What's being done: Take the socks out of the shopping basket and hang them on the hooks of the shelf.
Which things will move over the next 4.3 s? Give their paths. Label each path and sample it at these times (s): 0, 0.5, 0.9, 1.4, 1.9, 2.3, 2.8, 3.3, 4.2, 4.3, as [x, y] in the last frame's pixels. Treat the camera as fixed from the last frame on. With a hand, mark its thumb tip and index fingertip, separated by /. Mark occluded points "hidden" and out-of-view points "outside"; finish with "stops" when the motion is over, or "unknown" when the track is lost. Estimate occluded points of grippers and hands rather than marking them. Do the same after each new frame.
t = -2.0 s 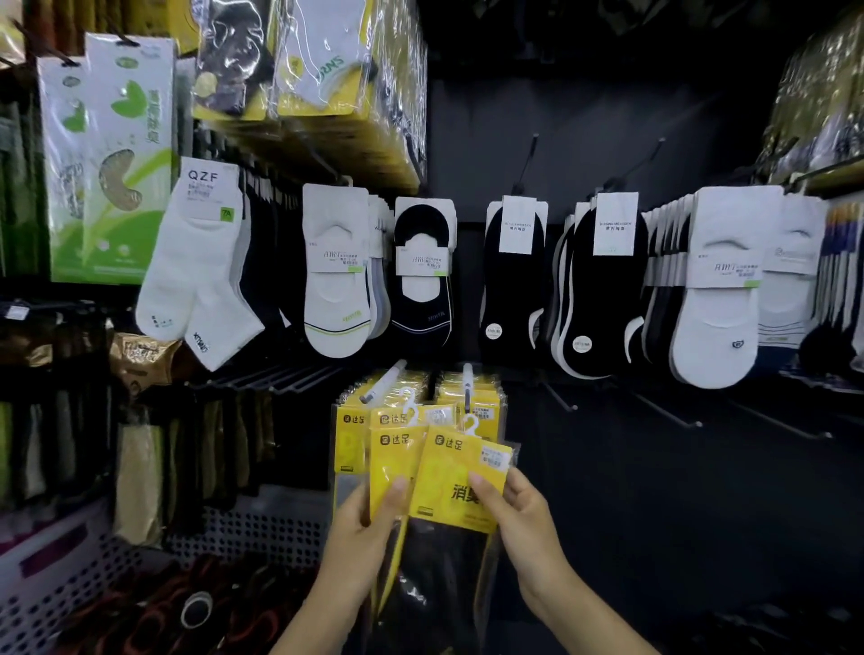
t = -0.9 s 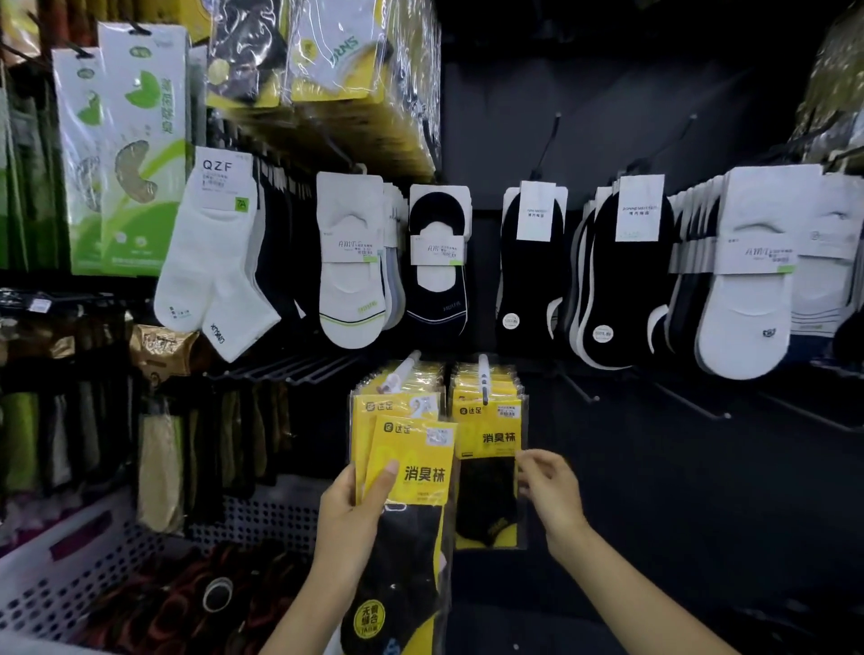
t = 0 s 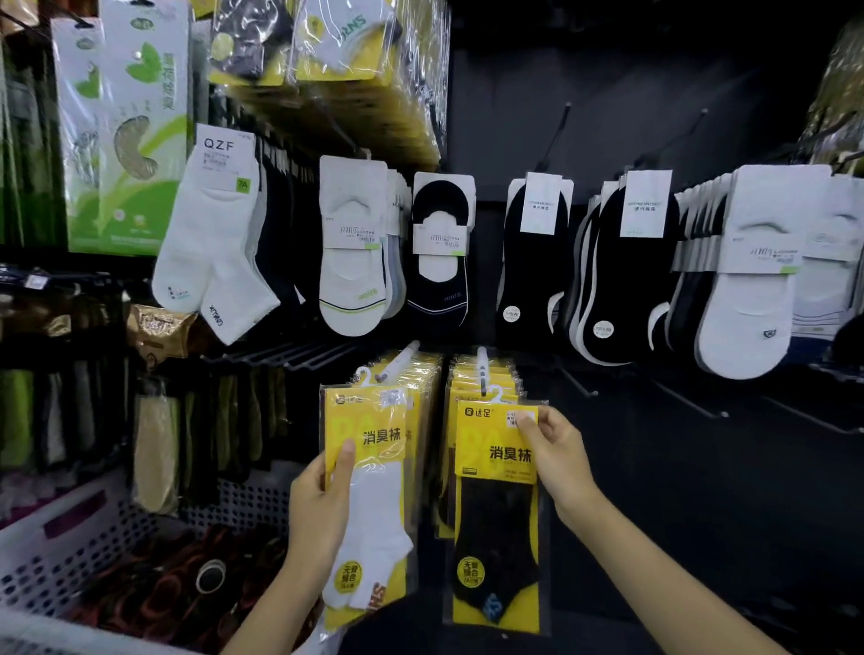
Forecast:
yellow pack of black socks with blue lettering: [497, 515] [480, 473] [498, 479] hidden hidden hidden hidden hidden hidden hidden
yellow pack of white socks with red lettering: [370, 504] [376, 505] [437, 516] [497, 517] [480, 469] [474, 487] stops
yellow pack of black socks with red lettering: hidden hidden hidden hidden hidden hidden outside outside outside [459, 649]
yellow pack of white socks with green lettering: hidden hidden hidden hidden hidden hidden outside outside [521, 635] [514, 620]
yellow pack of black socks with red lettering: hidden hidden hidden hidden hidden hidden outside outside [543, 621] [527, 602]
left hand: [348, 441]/[361, 466] [362, 440]/[380, 455] [421, 454]/[434, 479] [461, 458]/[451, 432] [470, 446]/[441, 419] outside outside outside [461, 653]/[461, 626] [450, 618]/[441, 590]
right hand: [519, 410]/[510, 412] [499, 406]/[508, 414] [495, 428]/[485, 430] [508, 427]/[503, 424] [499, 443]/[503, 456] outside outside outside outside outside

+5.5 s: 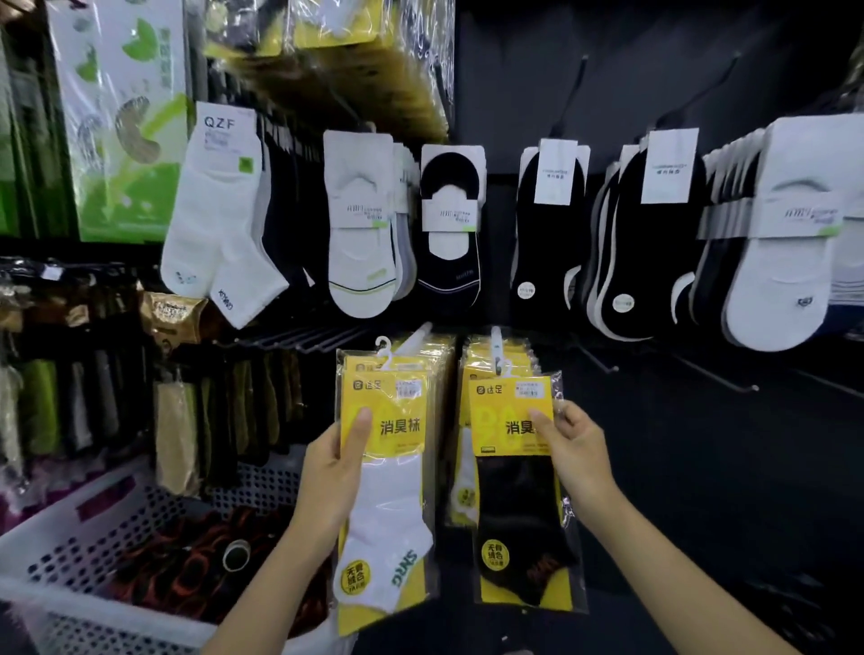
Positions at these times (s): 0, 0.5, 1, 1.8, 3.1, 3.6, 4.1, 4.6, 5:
yellow pack of black socks with red lettering: [522, 492] [497, 455] [497, 455] hidden hidden hidden hidden hidden hidden
yellow pack of white socks with green lettering: [385, 497] [409, 505] [481, 529] [499, 479] hidden hidden hidden hidden hidden
yellow pack of black socks with red lettering: hidden hidden [436, 427] [390, 479] [492, 467] [505, 442] stops
left hand: [367, 412]/[390, 422] [391, 420]/[412, 423] [474, 452]/[472, 443] [374, 408]/[397, 407] [468, 411]/[463, 404] outside outside outside outside
right hand: [532, 408]/[527, 403] [547, 429]/[554, 433] [505, 437]/[503, 428] [521, 387]/[516, 393] [515, 401]/[518, 410] outside outside outside outside

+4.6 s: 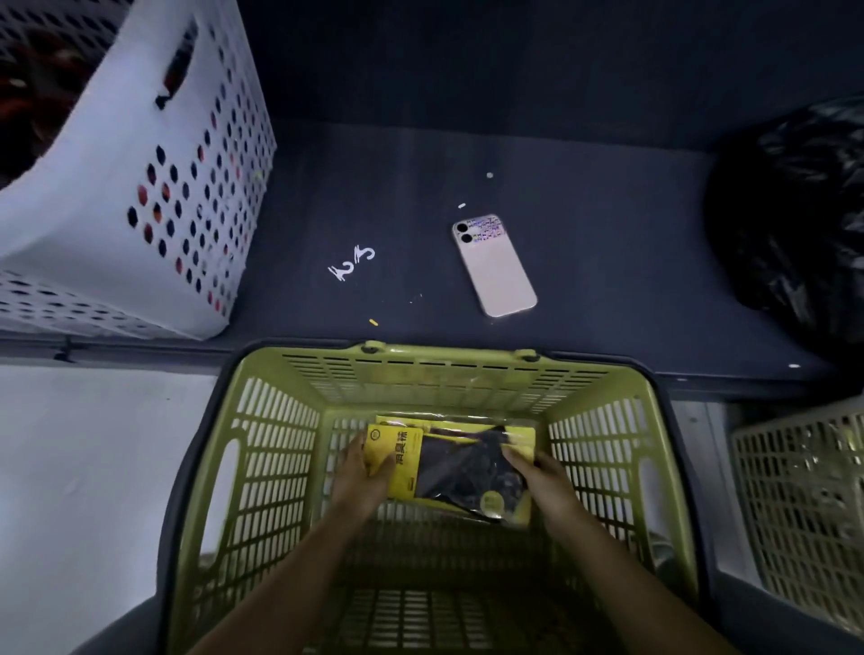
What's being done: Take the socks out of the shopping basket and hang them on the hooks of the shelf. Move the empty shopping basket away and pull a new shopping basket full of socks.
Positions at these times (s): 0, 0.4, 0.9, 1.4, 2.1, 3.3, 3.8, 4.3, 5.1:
yellow pack of dark grey socks: [448, 473] [453, 498] [407, 224] hidden outside outside stops
yellow pack of black socks with small yellow emblem: [459, 427] [470, 421] [575, 123] outside outside outside outside stops
green shopping basket: [435, 513] [435, 513] [435, 513] [435, 513] [435, 513] [435, 513] [435, 513] [368, 576] [43, 587]
left hand: [393, 452]/[372, 431] [374, 468]/[341, 444] unknown
right hand: [500, 453]/[503, 453] [527, 478]/[523, 454] [809, 403]/[696, 281] unknown

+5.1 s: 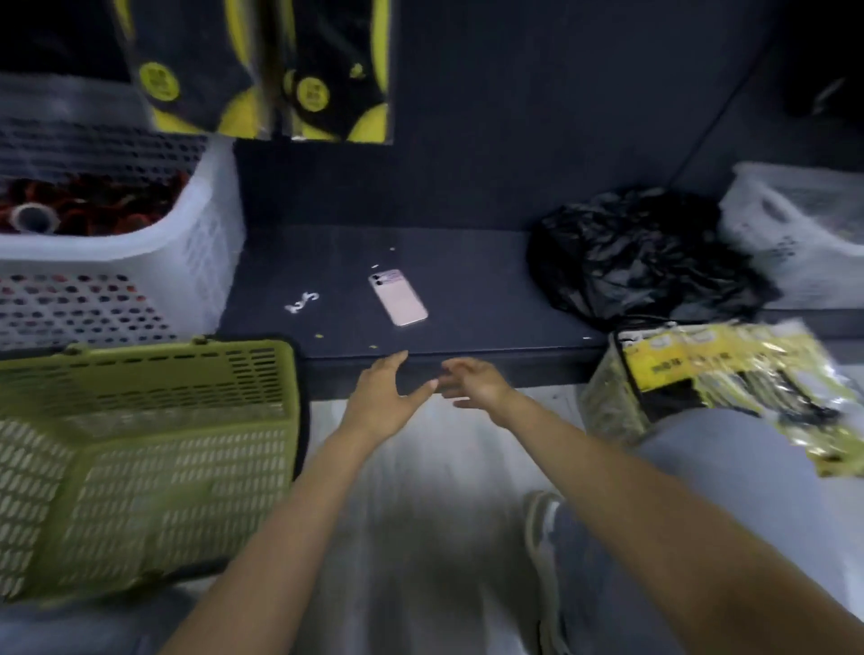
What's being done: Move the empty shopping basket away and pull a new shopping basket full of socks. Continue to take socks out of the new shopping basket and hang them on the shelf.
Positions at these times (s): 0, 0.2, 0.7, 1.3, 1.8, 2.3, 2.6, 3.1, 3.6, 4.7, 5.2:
beige shopping basket: [709, 394] [709, 394] [756, 405] [639, 438] [521, 463] [510, 467] [510, 467] hidden hidden hidden hidden
yellow pack of black socks with red lettering: hidden hidden hidden hidden hidden hidden hidden [566, 169] [514, 4] outside outside
yellow pack of black socks with red lettering: [668, 378] [668, 378] [668, 378] [668, 378] [668, 378] [385, 468] [409, 415] [419, 241] outside [351, 53] [298, 8]
left hand: [434, 380]/[403, 348] [509, 377]/[485, 349] [558, 420]/[541, 406] [482, 430]/[491, 448] [349, 442]/[362, 472] [380, 450]/[370, 427] [420, 365]/[386, 345] [458, 123]/[429, 96] outside outside outside
right hand: [451, 365]/[443, 368] [578, 366]/[576, 365] [626, 415]/[628, 420] [526, 404]/[514, 406] [442, 448]/[448, 406] [396, 431]/[423, 412] [448, 375]/[451, 356] [567, 93]/[516, 127] outside outside outside

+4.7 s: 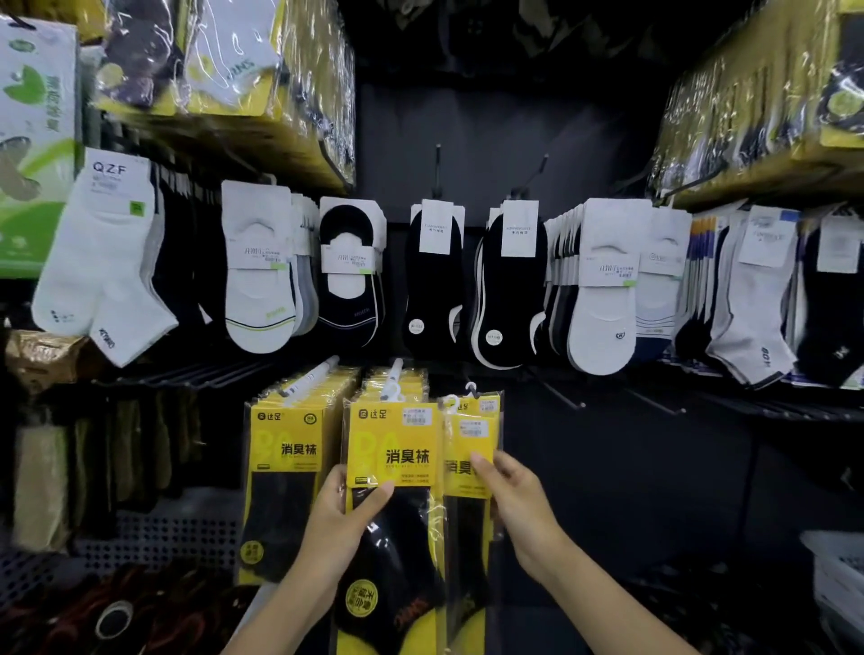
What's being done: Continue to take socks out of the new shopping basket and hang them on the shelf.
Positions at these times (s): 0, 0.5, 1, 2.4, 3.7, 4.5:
yellow pack of black socks with yellow lettering: [468, 527] [487, 507] [468, 475] hidden hidden hidden
yellow pack of black socks with yellow lettering: hidden [415, 513] [416, 516] [470, 480] hidden hidden
yellow pack of black socks with red lettering: [391, 527] [358, 502] [360, 504] [368, 510] [473, 479] [458, 476]
left hand: [392, 482]/[377, 465] [358, 456]/[333, 433] [360, 457]/[347, 438] [367, 464]/[354, 450] [462, 469]/[432, 445] outside
right hand: [473, 455]/[460, 448] [497, 432]/[489, 430] [502, 458]/[505, 463] [499, 436]/[497, 441] [496, 450]/[498, 459] outside

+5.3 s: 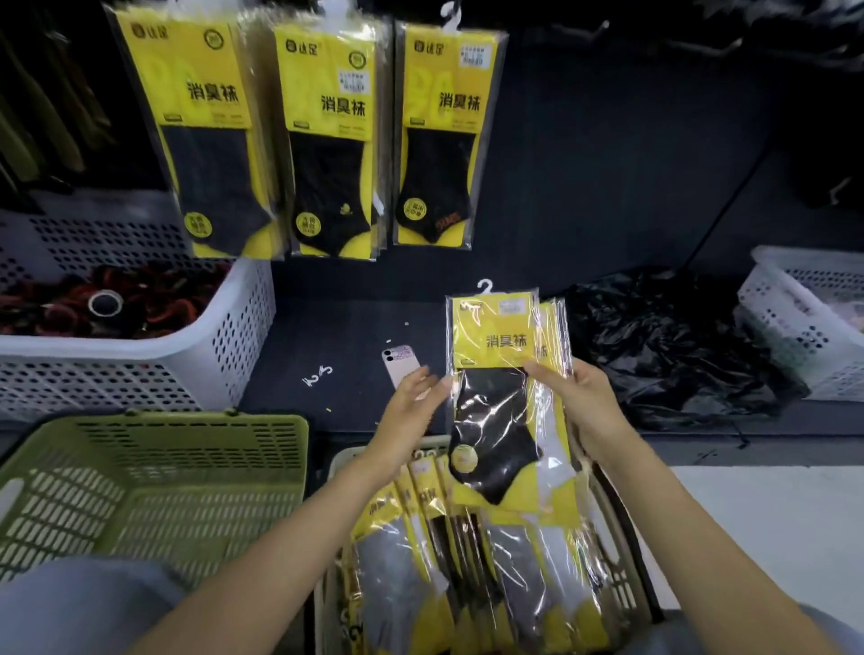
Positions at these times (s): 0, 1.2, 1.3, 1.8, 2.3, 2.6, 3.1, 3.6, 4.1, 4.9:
yellow pack of black socks with yellow lettering: hidden [480, 180] [467, 169] [442, 162] [455, 87] hidden hidden hidden hidden hidden
yellow pack of plain white socks: [551, 432] [357, 184] [354, 168] [372, 164] [418, 186] [448, 190] [455, 173] [453, 126] hidden hidden
yellow pack of plain black socks: [493, 401] [288, 157] [286, 146] [307, 139] [357, 164] [362, 163] [320, 141] [376, 159] [471, 178] [440, 139]
left hand: [452, 380]/[440, 367] [269, 105]/[240, 100] [270, 97]/[247, 90] [292, 92]/[269, 71] [352, 128]/[345, 113] [358, 122]/[347, 105] [309, 98]/[299, 95] [374, 120]/[368, 107] [441, 111]/[432, 87] [424, 279]/[405, 261]
right hand: [521, 363]/[524, 365] [500, 98]/[488, 99] [488, 89]/[477, 90] [463, 94]/[461, 106] [453, 92]/[432, 104] [476, 104]/[459, 104] [480, 90]/[469, 95] [474, 94]/[455, 112] [501, 99]/[488, 102] [473, 277]/[480, 277]

